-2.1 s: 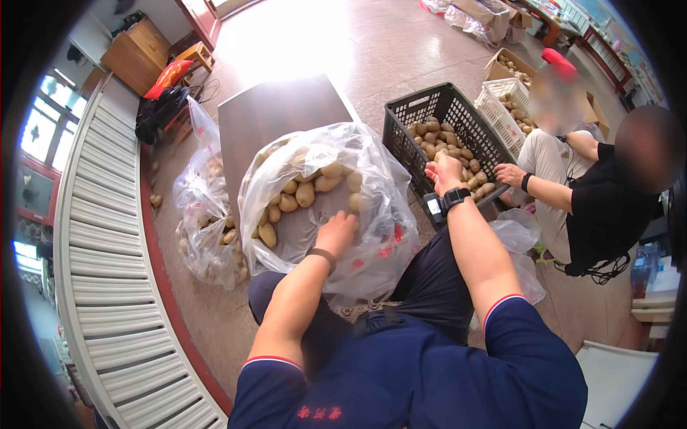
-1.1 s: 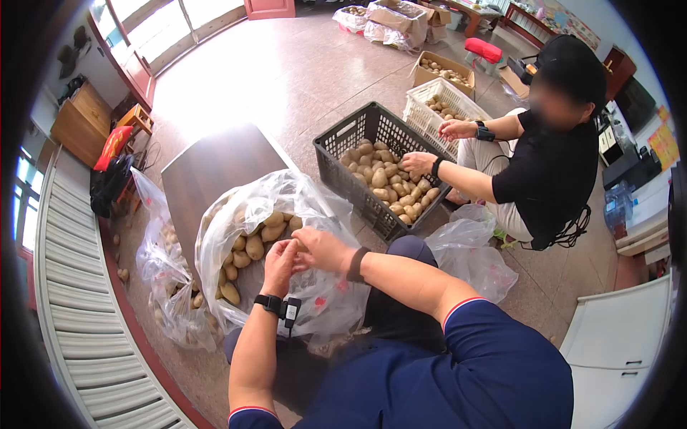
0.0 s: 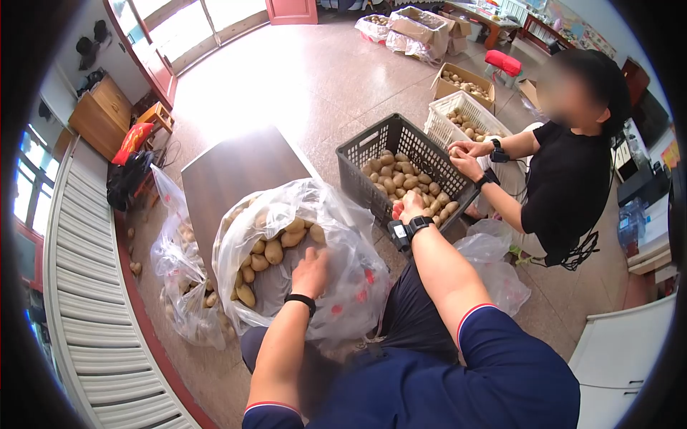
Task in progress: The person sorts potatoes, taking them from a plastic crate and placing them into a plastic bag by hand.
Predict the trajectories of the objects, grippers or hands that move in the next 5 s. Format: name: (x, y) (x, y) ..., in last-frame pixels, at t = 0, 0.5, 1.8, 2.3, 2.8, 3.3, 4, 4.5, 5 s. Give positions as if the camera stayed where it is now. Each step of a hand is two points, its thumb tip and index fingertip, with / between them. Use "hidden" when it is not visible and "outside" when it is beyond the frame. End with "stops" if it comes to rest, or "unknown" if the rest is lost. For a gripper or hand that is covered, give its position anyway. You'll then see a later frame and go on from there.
round brown potato: (323, 255) hidden (309, 267) (314, 263) (332, 230) (394, 188) hidden hidden hidden
left hand: (323, 269)/(326, 256) (317, 278)/(314, 264) (316, 270)/(304, 265) (308, 256)/(320, 258) (303, 248)/(319, 258) (314, 257)/(317, 265) (298, 258)/(305, 263) (272, 339)/(266, 330) (267, 333)/(260, 327)
right hand: (408, 192)/(402, 195) (400, 186)/(394, 192) (317, 276)/(306, 263) (320, 274)/(312, 248) (327, 241)/(329, 218) (395, 176)/(392, 188) (389, 190)/(383, 197) (373, 183)/(373, 190) (351, 194)/(352, 200)

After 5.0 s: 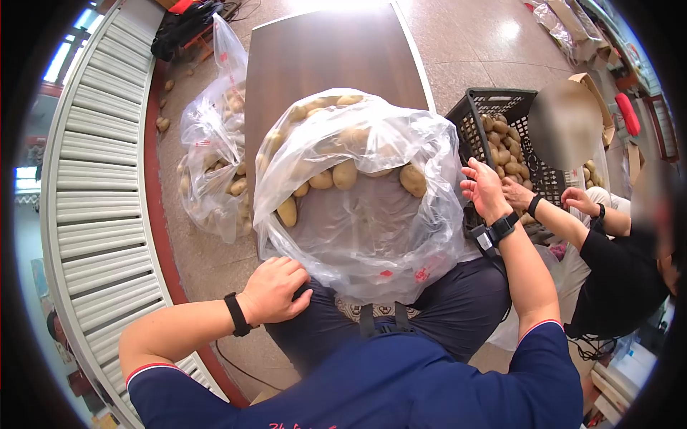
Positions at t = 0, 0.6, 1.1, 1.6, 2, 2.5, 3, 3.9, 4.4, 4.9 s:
long yellowish potato: (287, 211) (287, 211) (287, 211) hidden hidden hidden (358, 209) (422, 232) (508, 187) (515, 192)
left hand: (309, 294)/(302, 283) (316, 239)/(317, 236) (302, 198)/(290, 191) (302, 204)/(289, 188) (302, 202)/(287, 194) (317, 208)/(300, 198) (368, 218)/(357, 204) (367, 215)/(368, 210) (353, 206)/(351, 204) (351, 191)/(343, 169)
right hand: (473, 158)/(468, 163) (493, 190)/(483, 190) (458, 204)/(452, 201) (440, 210)/(438, 201) (438, 213)/(437, 204) (437, 217)/(437, 208) (422, 243)/(429, 220) (419, 250)/(425, 222) (521, 173)/(504, 179) (520, 179)/(507, 190)

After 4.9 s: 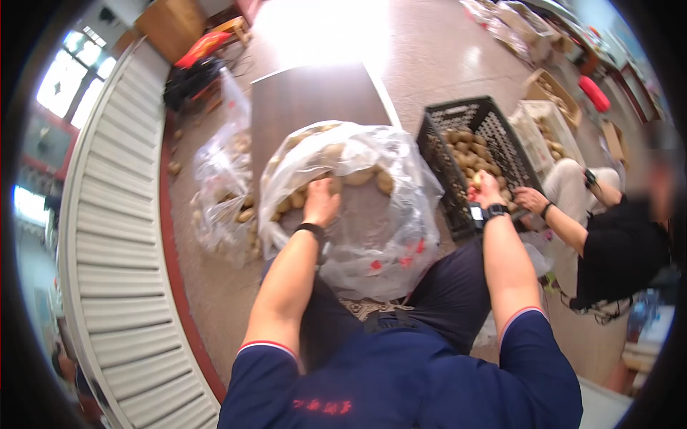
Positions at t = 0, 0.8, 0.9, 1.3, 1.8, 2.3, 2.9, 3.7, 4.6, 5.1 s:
plump tan potato: (335, 184) (340, 192) (340, 190) (348, 204) (351, 213) (365, 209) (381, 211) (382, 208) (474, 181) hidden
left hand: (336, 195)/(329, 180) (343, 203)/(337, 181) (343, 204)/(337, 181) (351, 213)/(344, 195) (352, 223)/(351, 203) (365, 203)/(371, 198) (373, 197)/(391, 199) (373, 196)/(392, 207) (356, 196)/(359, 197) (314, 185)/(301, 173)
right hand: (481, 168)/(472, 180) (467, 164)/(466, 172) (463, 165)/(463, 173) (457, 165)/(456, 172) (445, 166)/(448, 168) (434, 168)/(437, 161) (384, 226)/(382, 198) (383, 221)/(383, 192) (477, 166)/(472, 173) (478, 174)/(476, 176)

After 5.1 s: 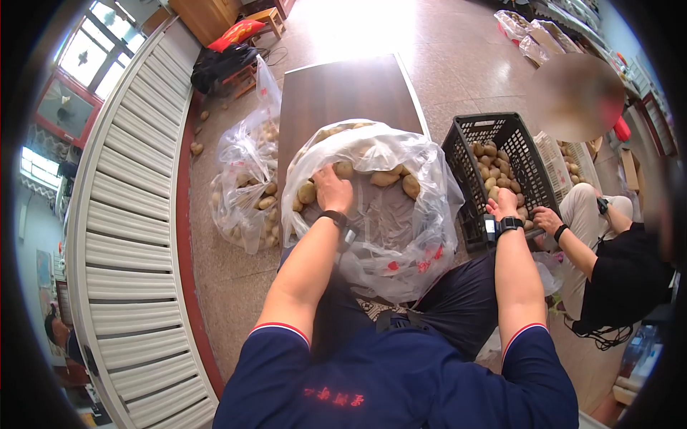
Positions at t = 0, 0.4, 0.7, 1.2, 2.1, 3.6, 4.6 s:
clear plastic bag of potatoes with red print: (371, 210) (371, 210) (371, 210) (371, 210) (371, 210) (358, 206) (366, 211)
oval tan potato: (342, 186) (342, 187) (358, 194) (366, 197) (429, 186) hidden hidden
left hand: (342, 180)/(330, 167) (339, 185)/(333, 174) (344, 190)/(340, 180) (369, 188)/(369, 190) (394, 195)/(399, 197) (387, 198)/(384, 196) (380, 189)/(378, 170)
right hand: (500, 188)/(498, 190) (488, 180)/(487, 182) (483, 178)/(483, 178) (463, 178)/(468, 169) (425, 195)/(430, 180) (404, 231)/(402, 229) (454, 183)/(457, 180)

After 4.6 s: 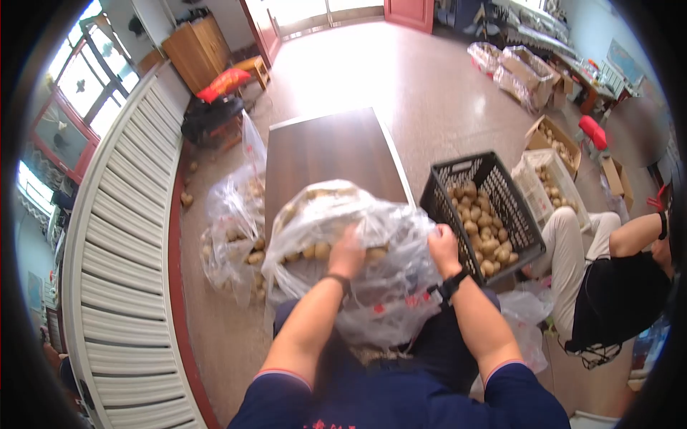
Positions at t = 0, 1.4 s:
left hand: (362, 244)/(359, 226) (333, 174)/(335, 179)
right hand: (433, 232)/(436, 228) (408, 249)/(415, 236)

